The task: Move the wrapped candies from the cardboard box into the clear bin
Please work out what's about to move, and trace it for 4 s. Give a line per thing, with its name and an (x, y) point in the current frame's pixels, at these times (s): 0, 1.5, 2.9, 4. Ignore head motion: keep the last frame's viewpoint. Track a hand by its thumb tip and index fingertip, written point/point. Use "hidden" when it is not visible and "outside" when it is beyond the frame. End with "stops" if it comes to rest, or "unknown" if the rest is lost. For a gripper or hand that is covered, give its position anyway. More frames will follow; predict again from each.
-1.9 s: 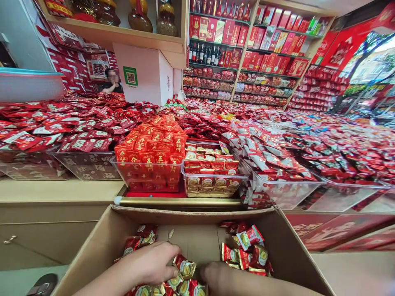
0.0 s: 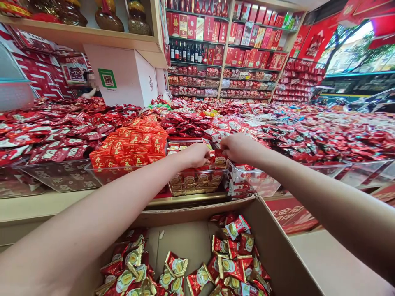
red and gold wrapped candy: (219, 154) (220, 144) (214, 145) (202, 139)
left hand: (212, 163)/(207, 163) (211, 160)/(211, 157) (187, 156)/(194, 153) (190, 153)/(188, 150)
right hand: (227, 152)/(223, 153) (228, 138)/(222, 138) (221, 142)/(217, 143) (206, 133)/(202, 135)

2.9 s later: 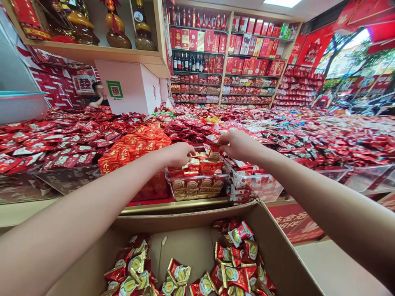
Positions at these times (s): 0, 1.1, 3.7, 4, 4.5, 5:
red and gold wrapped candy: (215, 150) (204, 145) hidden hidden hidden hidden
red and gold wrapped candy: hidden hidden hidden (168, 240) (165, 233) (166, 222)
left hand: (190, 161)/(196, 159) (192, 159)/(191, 156) (160, 279)/(168, 251) (177, 257)/(181, 254) (165, 224)/(179, 235) (169, 228)/(172, 214)
right hand: (222, 148)/(218, 149) (208, 140)/(204, 141) (176, 272)/(176, 269) (169, 227)/(176, 229) (171, 225)/(176, 226) (171, 216)/(178, 222)

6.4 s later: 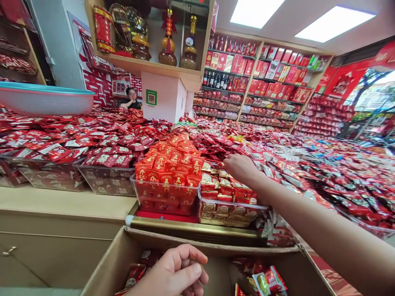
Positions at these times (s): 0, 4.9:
right hand: (229, 165)/(228, 168) (226, 160)/(221, 157)

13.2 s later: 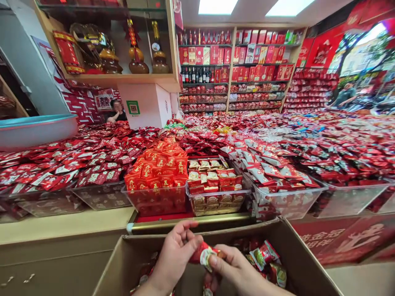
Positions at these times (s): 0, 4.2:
left hand: (202, 240)/(199, 228) (212, 291)/(211, 295)

